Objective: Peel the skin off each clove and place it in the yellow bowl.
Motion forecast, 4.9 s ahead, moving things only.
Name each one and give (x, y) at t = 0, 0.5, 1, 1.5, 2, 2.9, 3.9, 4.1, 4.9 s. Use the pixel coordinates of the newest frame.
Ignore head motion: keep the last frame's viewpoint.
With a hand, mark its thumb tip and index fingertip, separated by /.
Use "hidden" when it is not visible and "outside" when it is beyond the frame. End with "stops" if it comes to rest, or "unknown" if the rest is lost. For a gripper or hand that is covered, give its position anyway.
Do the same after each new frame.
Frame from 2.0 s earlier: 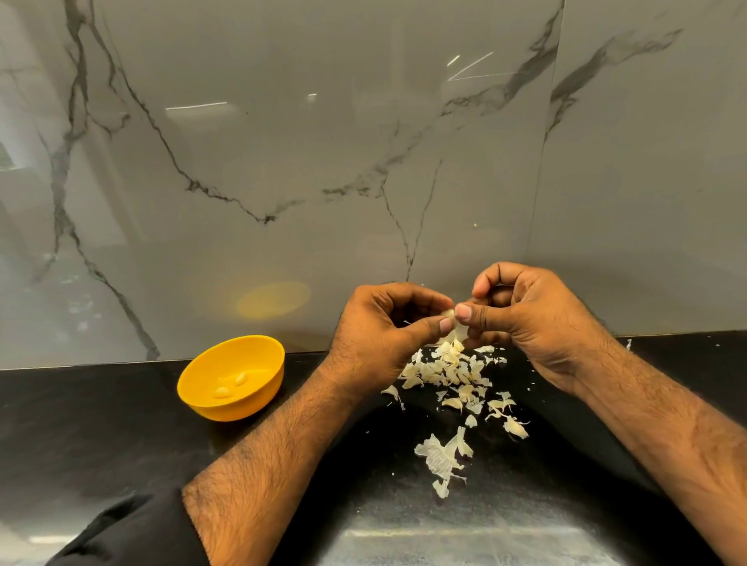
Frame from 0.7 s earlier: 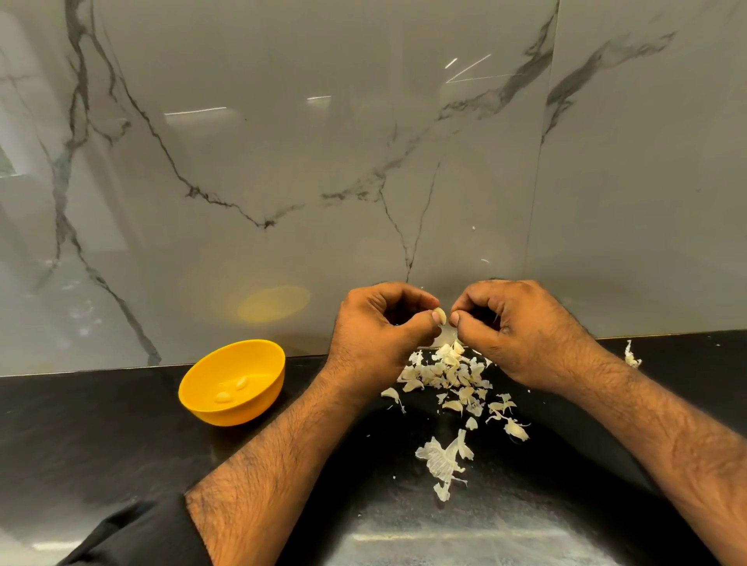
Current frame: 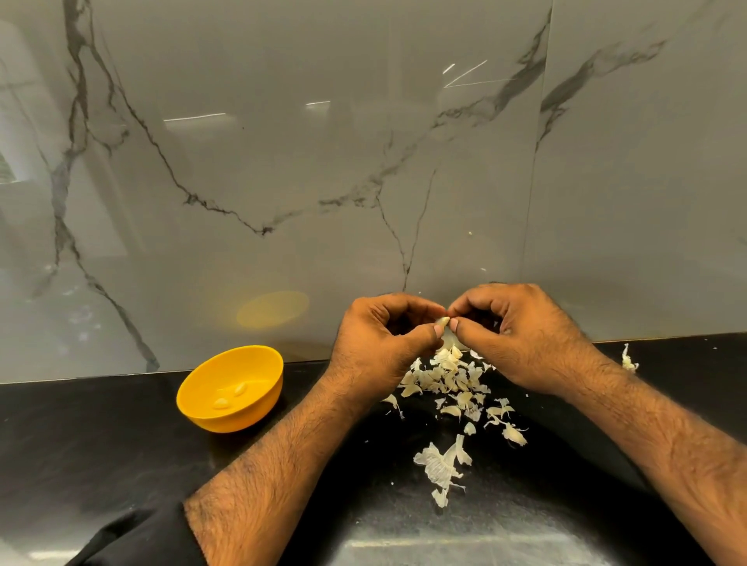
small pale garlic clove: (442, 323) (440, 320) (439, 324) (433, 318) (428, 312) (440, 326) (440, 324) stops
left hand: (437, 327)/(439, 312) (432, 326)/(430, 317) (434, 328)/(429, 319) (431, 335)/(433, 329) (422, 316)/(417, 308) (433, 326)/(427, 320) (432, 330)/(430, 321) (435, 329)/(435, 315) (439, 331)/(433, 319)
right hand: (451, 320)/(448, 326) (458, 312)/(455, 321) (450, 324)/(443, 313) (438, 332)/(437, 337) (442, 333)/(460, 359) (448, 326)/(450, 339) (452, 316)/(455, 330) (454, 308)/(455, 323) (449, 320)/(447, 325)

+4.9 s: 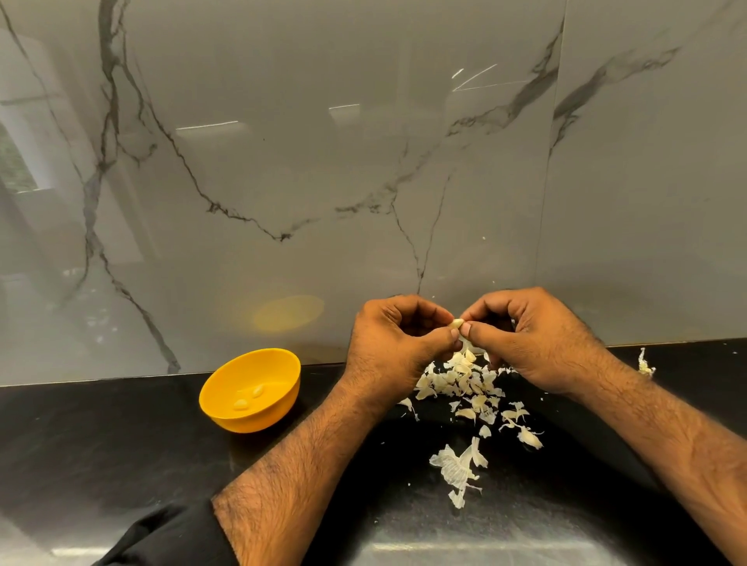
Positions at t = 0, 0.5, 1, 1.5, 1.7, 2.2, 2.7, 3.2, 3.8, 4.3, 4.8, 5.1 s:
small pale garlic clove: (458, 323) (448, 318) (451, 320) (450, 315) (453, 318) (456, 321) (453, 323) (456, 325) (489, 356) (517, 382) (482, 357) (368, 350)
left hand: (454, 335)/(448, 323) (443, 329)/(438, 320) (450, 331)/(442, 320) (445, 327)/(439, 317) (449, 327)/(445, 317) (450, 328)/(450, 323) (449, 335)/(441, 326) (443, 329)/(439, 322) (449, 336)/(445, 335) (462, 346)/(458, 346) (431, 330)/(428, 338) (296, 333)/(289, 344)
right hand: (463, 324)/(461, 329) (470, 312)/(467, 323) (457, 326)/(453, 323) (465, 333)/(453, 327) (460, 326)/(451, 329) (458, 324)/(456, 334) (468, 342)/(479, 337) (460, 334)/(451, 314) (488, 376)/(492, 364) (524, 365)/(509, 359) (484, 360)/(485, 356) (373, 348)/(375, 345)

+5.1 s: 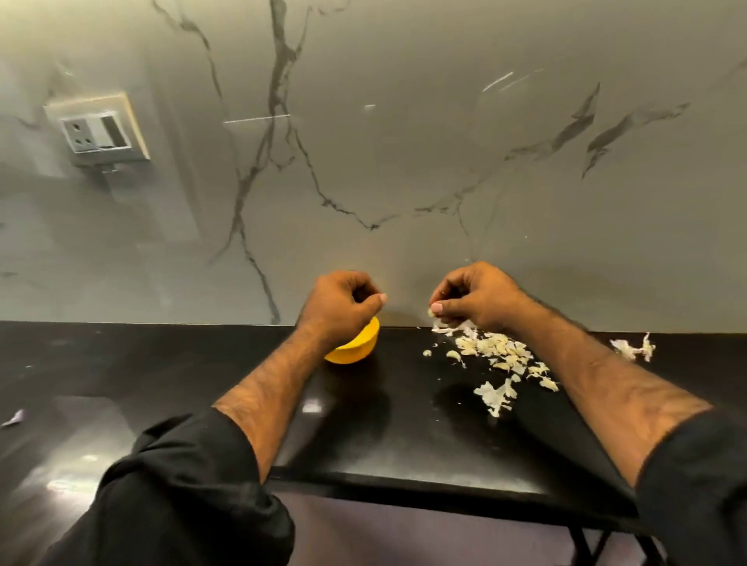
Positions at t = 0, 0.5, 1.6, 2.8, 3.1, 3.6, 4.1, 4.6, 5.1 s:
small curved garlic clove: (454, 355) (454, 355) hidden (528, 306) (513, 297) (515, 297) (514, 297) (520, 289) (514, 302)
left hand: (382, 296)/(375, 304) (280, 291)/(275, 299) (446, 291)/(444, 292) (490, 298)/(485, 300) (504, 298)/(502, 299) (506, 299)/(505, 302) (505, 301)/(505, 305) (496, 299)/(496, 303) (505, 303)/(506, 308)
right hand: (436, 311)/(437, 309) (368, 317)/(348, 311) (447, 353)/(448, 348) (534, 311)/(527, 309) (523, 302)/(514, 298) (523, 302)/(519, 296) (521, 300)/(515, 292) (526, 294)/(522, 285) (520, 304)/(514, 295)

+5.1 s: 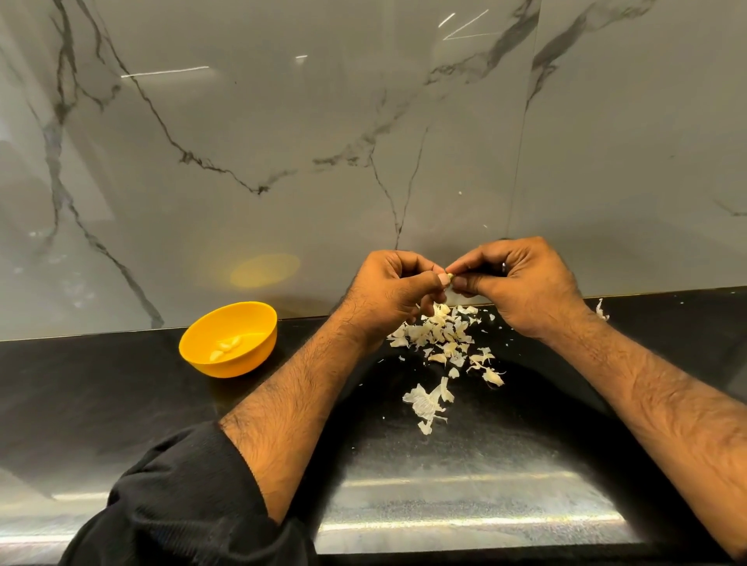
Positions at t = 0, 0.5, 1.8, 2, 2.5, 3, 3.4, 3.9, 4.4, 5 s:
small curved garlic clove: (449, 278) (463, 255) (453, 265) (456, 272) (457, 271) (453, 272) (428, 257) (448, 275) stops
left hand: (439, 280)/(441, 285) (422, 272)/(422, 279) (439, 268)/(442, 261) (440, 270)/(447, 264) (446, 282)/(443, 265) (442, 269)/(443, 279) (421, 254)/(420, 265) (440, 276)/(439, 281) stops
right hand: (457, 280)/(449, 269) (470, 260)/(461, 250) (460, 268)/(451, 271) (462, 268)/(456, 275) (465, 267)/(459, 279) (462, 268)/(456, 279) (454, 310)/(471, 322) (457, 281)/(453, 278) (455, 276)/(451, 280) (451, 277)/(450, 277)

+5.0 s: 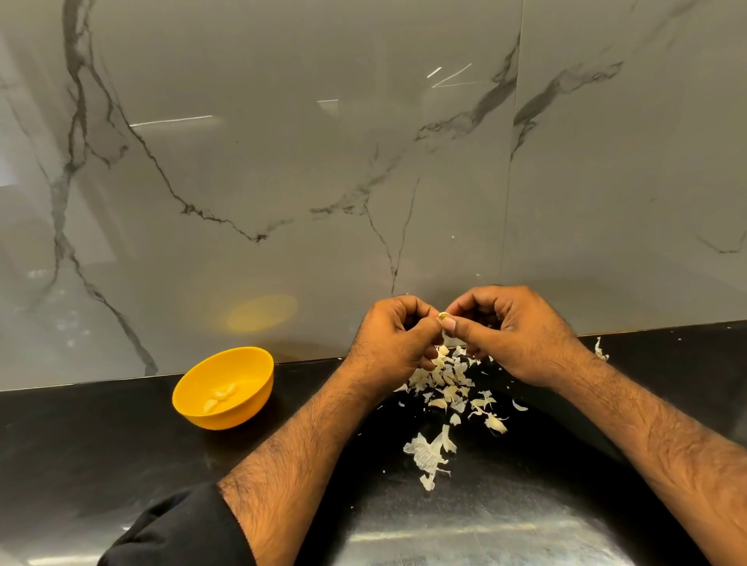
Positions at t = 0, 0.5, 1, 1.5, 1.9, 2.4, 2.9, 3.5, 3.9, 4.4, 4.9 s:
small curved garlic clove: (444, 316) (445, 314) (463, 296) (455, 306) (452, 310) (448, 313) (444, 314) (468, 315) hidden hidden hidden
left hand: (439, 320)/(437, 325) (432, 321)/(436, 325) (437, 321)/(436, 311) (440, 308)/(439, 305) (441, 315)/(441, 309) (438, 310)/(441, 310) (430, 312)/(433, 316) (434, 334)/(429, 326) (433, 337)/(423, 330) (425, 334)/(412, 335) (290, 327)/(277, 322)
right hand: (448, 320)/(447, 319) (451, 314)/(451, 323) (471, 301)/(466, 300) (468, 316)/(454, 305) (468, 314)/(454, 308) (455, 323)/(452, 313) (454, 314)/(447, 318) (475, 326)/(479, 323) (468, 333)/(460, 327) (460, 341)/(464, 346) (338, 331)/(355, 333)

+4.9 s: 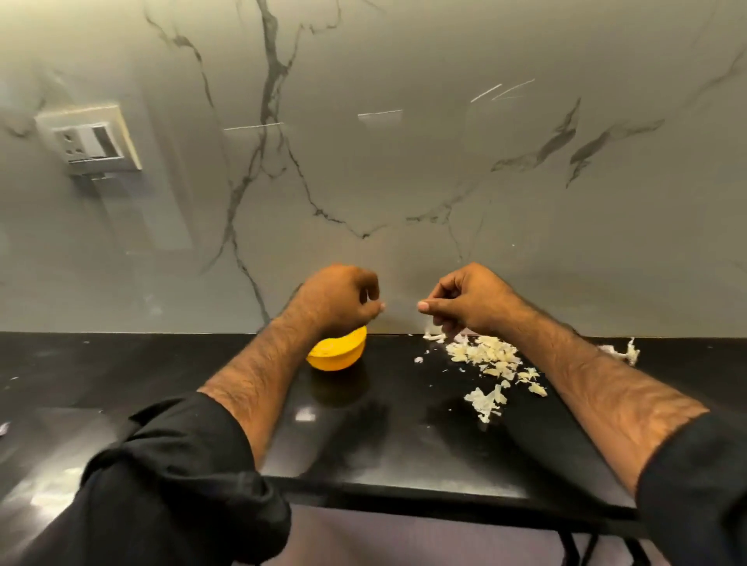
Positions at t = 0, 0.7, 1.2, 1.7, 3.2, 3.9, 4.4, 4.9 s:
left hand: (384, 303)/(374, 298) (296, 314)/(295, 312) (443, 322)/(451, 310) (452, 322)/(433, 329) (475, 323)/(466, 326) (470, 315)/(461, 318) (474, 321)/(465, 324) (467, 317)/(458, 320)
right hand: (421, 308)/(432, 311) (353, 314)/(357, 315) (495, 317)/(503, 321) (473, 348)/(472, 345) (497, 350)/(491, 341) (502, 344)/(496, 334) (504, 342)/(492, 333) (493, 341)/(493, 337)

